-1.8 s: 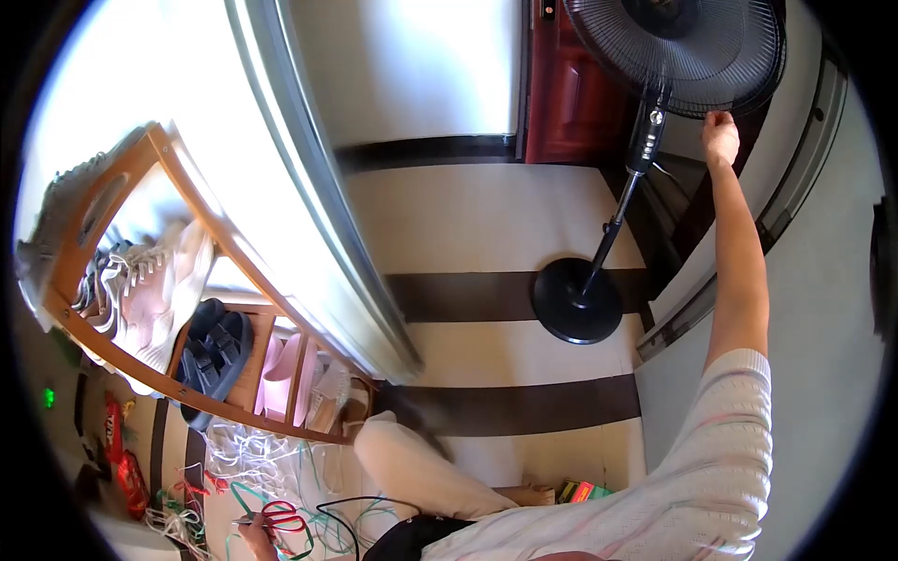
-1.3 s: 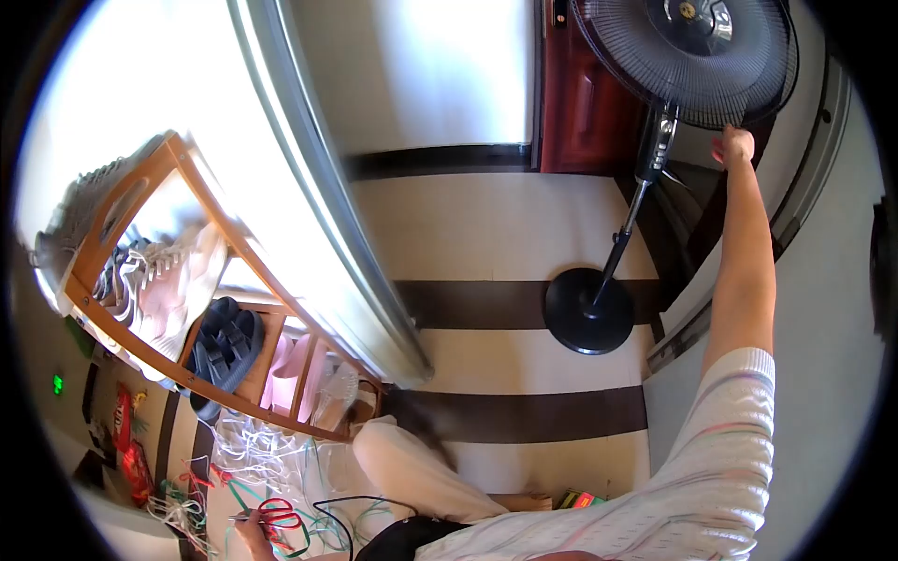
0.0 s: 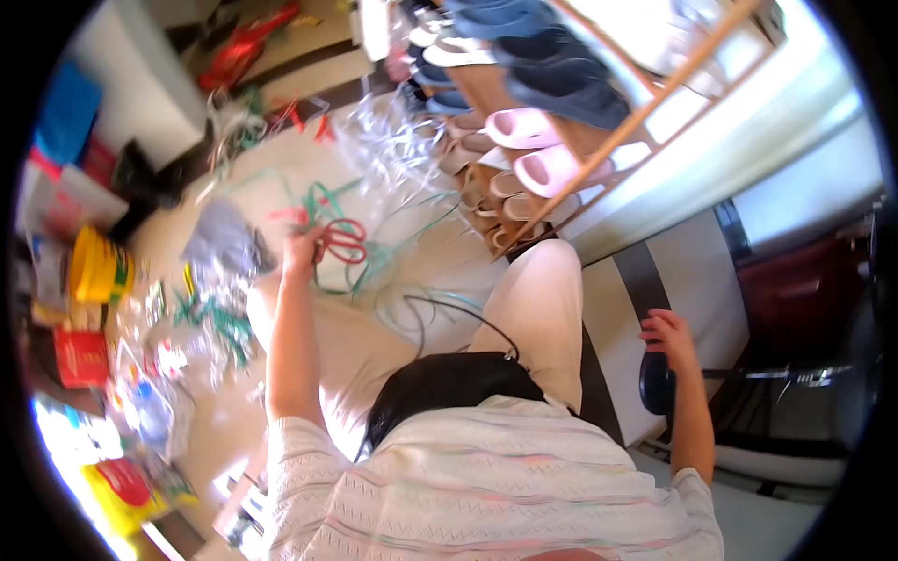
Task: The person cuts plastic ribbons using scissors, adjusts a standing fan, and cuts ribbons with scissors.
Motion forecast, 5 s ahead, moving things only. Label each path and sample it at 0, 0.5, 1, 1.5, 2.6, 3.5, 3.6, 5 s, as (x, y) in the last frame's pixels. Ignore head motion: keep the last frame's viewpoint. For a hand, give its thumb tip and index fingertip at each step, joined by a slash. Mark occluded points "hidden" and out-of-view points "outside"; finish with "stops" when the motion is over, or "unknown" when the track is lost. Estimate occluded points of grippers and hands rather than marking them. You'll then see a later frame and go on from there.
red-handled scissors: (333, 238) (272, 243) (305, 221) (345, 204) (358, 161) (351, 126) (353, 131) (317, 185)
green plastic ribbon: (317, 213) (250, 240) (277, 208) (315, 183) (342, 143) (320, 169) (316, 166) (280, 165)
left hand: (323, 227)/(324, 229) (254, 235)/(258, 237) (290, 208)/(296, 214) (316, 195)/(319, 197) (310, 152)/(299, 146) (298, 194)/(307, 196) (295, 186)/(299, 185) (269, 152)/(271, 160)
right hand: (655, 317)/(651, 311) (396, 324)/(404, 324) (394, 232)/(396, 238) (341, 207)/(336, 189) (346, 157)/(347, 151) (342, 121)/(338, 120) (341, 132)/(340, 126) (301, 189)/(305, 193)

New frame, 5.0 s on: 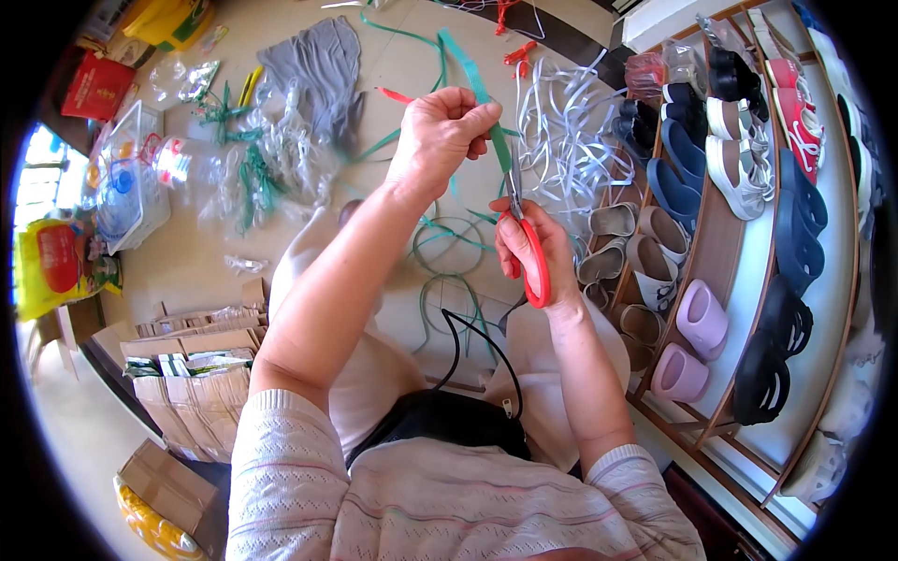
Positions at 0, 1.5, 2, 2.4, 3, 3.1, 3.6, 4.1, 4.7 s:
red-handled scissors: (523, 233) (525, 236) (523, 240) (519, 239) (521, 241) (522, 241) (523, 248) stops
left hand: (500, 105)/(488, 115) (512, 123)/(502, 126) (496, 104)/(491, 117) (487, 104)/(480, 116) (488, 109)/(482, 120) (490, 112)/(482, 121) (486, 111)/(476, 119) (488, 110)/(476, 118) (501, 125)/(493, 131)
right hand: (499, 221)/(492, 211) (501, 224)/(496, 218) (494, 232)/(498, 228) (492, 229)/(493, 225) (494, 229)/(494, 234) (493, 231)/(495, 237) (495, 238)/(496, 242) (505, 250)/(519, 218) (504, 244)/(516, 225)

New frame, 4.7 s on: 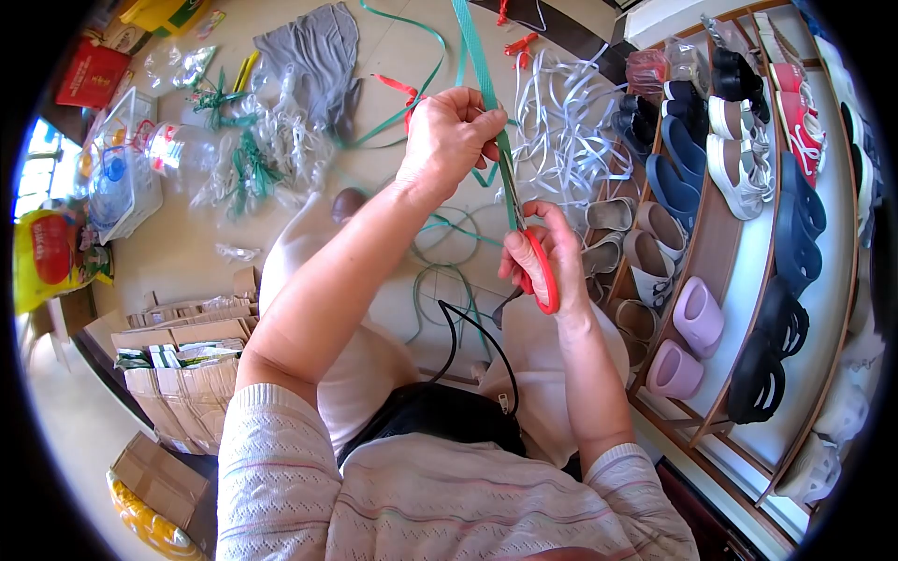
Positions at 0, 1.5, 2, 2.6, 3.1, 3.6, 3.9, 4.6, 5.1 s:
right hand: (506, 234)/(517, 216) (498, 231)/(497, 235) (514, 225)/(521, 220) (504, 227)/(500, 234) (505, 226)/(504, 237) (494, 237)/(516, 220) (510, 227)/(515, 215) (525, 226)/(507, 211) (520, 228)/(501, 230)

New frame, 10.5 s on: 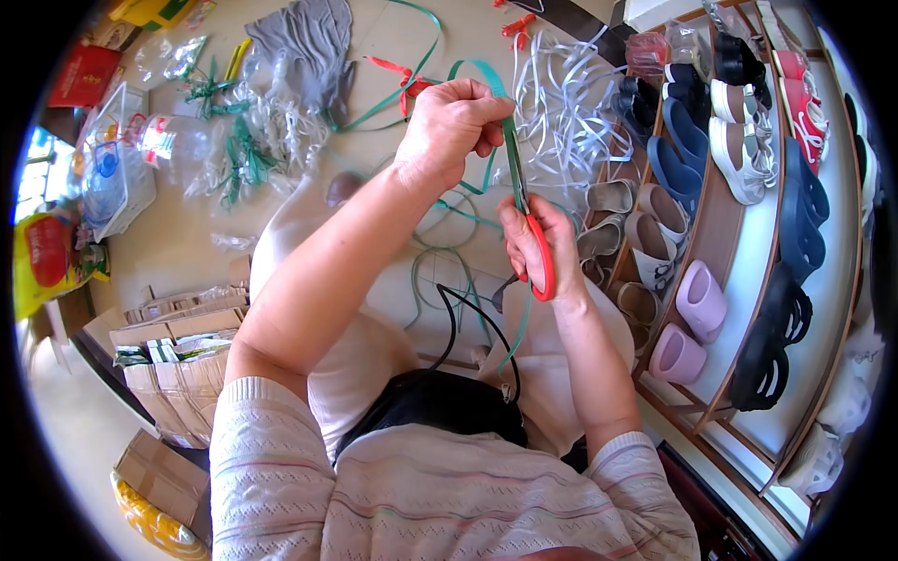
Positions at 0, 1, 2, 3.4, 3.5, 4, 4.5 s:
left hand: (511, 100)/(496, 106) (517, 103)/(504, 112) (511, 100)/(497, 105) (500, 84)/(487, 91) (513, 100)/(498, 105) stops

